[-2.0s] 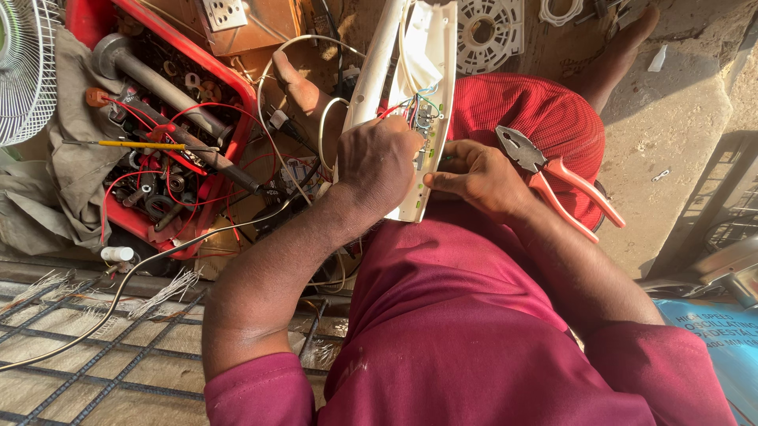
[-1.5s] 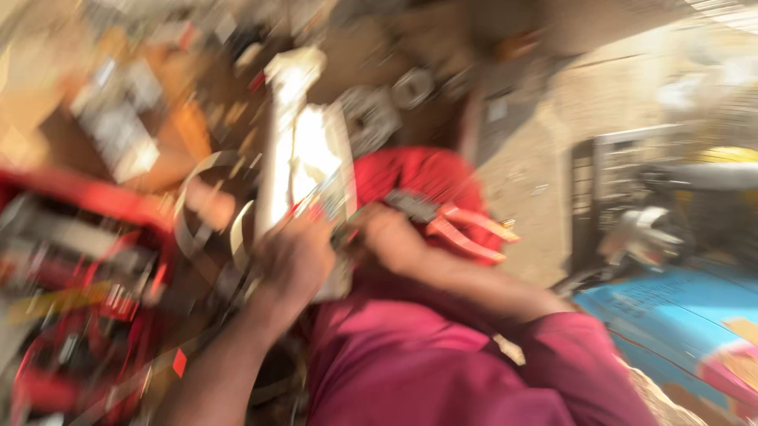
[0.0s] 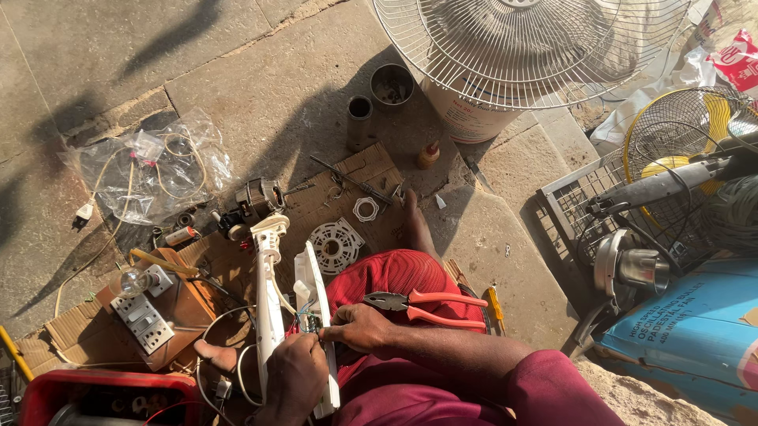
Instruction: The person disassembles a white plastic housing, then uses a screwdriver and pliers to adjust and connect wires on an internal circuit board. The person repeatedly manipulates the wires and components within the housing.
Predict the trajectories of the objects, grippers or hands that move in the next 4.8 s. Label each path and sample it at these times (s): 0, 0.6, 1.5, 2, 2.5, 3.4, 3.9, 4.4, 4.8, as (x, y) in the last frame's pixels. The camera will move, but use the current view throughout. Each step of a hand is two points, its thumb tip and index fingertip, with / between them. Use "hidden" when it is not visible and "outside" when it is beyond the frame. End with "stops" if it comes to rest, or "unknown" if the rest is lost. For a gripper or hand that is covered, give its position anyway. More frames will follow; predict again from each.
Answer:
white plastic housing panel with circuit board: (315, 319) (319, 330) (333, 304) (328, 278) (330, 267) (337, 259) (334, 261) stops
left hand: (315, 342)/(315, 343) (312, 338)/(309, 336) (316, 340)/(312, 327) (312, 338)/(309, 335) (324, 334)/(318, 334) (309, 335)/(318, 352) (309, 340)/(305, 330) (318, 335)/(314, 345) (311, 340)/(312, 335)
right hand: (324, 335)/(335, 337) (317, 322)/(320, 332) (324, 329)/(318, 304) (321, 330)/(311, 281) (325, 318)/(309, 296) (330, 316)/(312, 290) (328, 316)/(311, 285) (326, 327)/(309, 291) (328, 316)/(311, 291)

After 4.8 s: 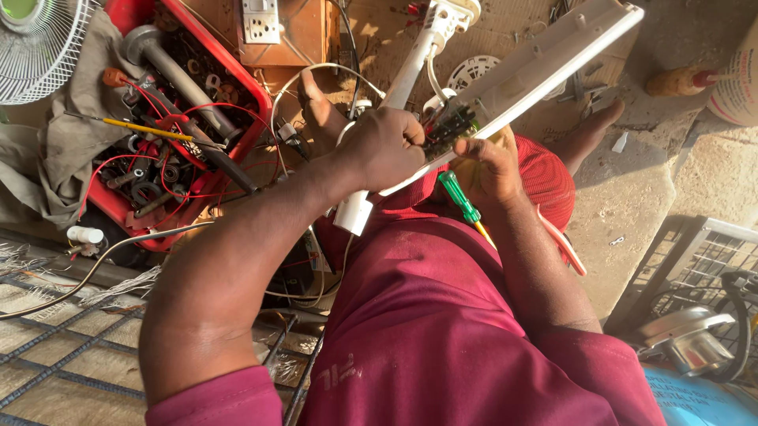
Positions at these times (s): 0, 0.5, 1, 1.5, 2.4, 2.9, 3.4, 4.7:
white plastic housing panel with circuit board: (515, 92) (503, 91) (467, 107) (454, 113) (460, 123) (475, 130) (473, 130) (499, 106)
white power plug with cord: (361, 109) (361, 109) (361, 109) (361, 109) (361, 109) (361, 109) (379, 93) (344, 81)
left hand: (414, 150)/(416, 145) (419, 151)/(414, 148) (432, 165)/(420, 162) (447, 155)/(432, 148) (232, 153)/(232, 147) (320, 142)/(319, 145) (361, 48)/(372, 39) (355, 126)/(356, 110)
right hand: (461, 147)/(461, 102) (464, 142)/(453, 105) (462, 119)/(442, 111) (462, 118)/(442, 111) (476, 149)/(449, 123) (491, 149)/(465, 129) (488, 154)/(461, 134) (483, 155)/(464, 130)

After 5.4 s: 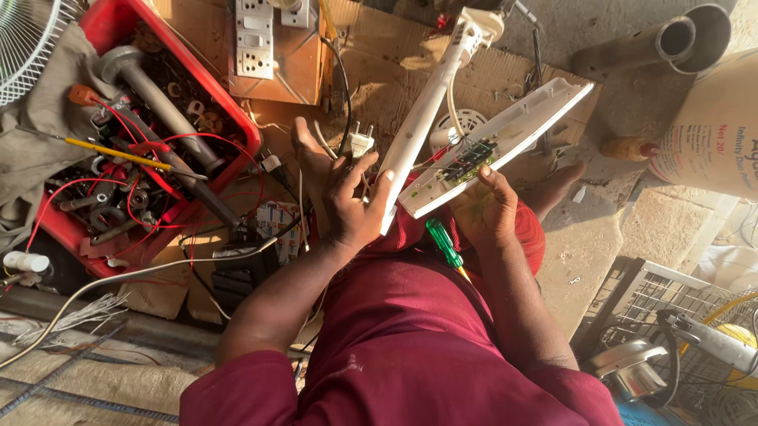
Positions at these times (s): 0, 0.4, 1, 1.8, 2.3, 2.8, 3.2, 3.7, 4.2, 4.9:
white plastic housing panel with circuit board: (495, 144) (506, 131) (501, 117) (494, 117) (486, 133) (484, 149) (478, 147) (477, 149) (472, 144) (473, 144)
white power plug with cord: (360, 143) (204, 53) (241, 54) stops
left hand: (385, 180)/(373, 160) (203, 75)/(196, 67) (235, 61)/(238, 48) (241, 59)/(240, 42) (439, 242)/(438, 243) (447, 208)/(445, 194) (443, 224)/(439, 198) (444, 224)/(432, 200) stops
right hand: (486, 172)/(461, 153) (485, 165)/(470, 145) (486, 157)/(469, 141) (477, 157)/(463, 137) (487, 160)/(465, 146) (480, 165)/(466, 157) (482, 163)/(467, 158) (482, 164)/(463, 160) (480, 176)/(466, 170) (466, 192)/(463, 182)

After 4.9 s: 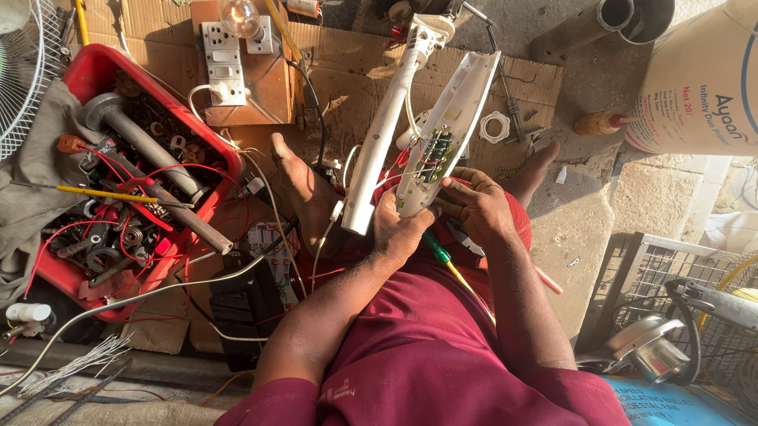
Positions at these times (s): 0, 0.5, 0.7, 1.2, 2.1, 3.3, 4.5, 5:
right hand: (448, 179)/(445, 172) (444, 187)/(446, 172) (443, 190)/(447, 171) (444, 190)/(450, 172) (440, 195)/(446, 173) (439, 198)/(432, 183) stops

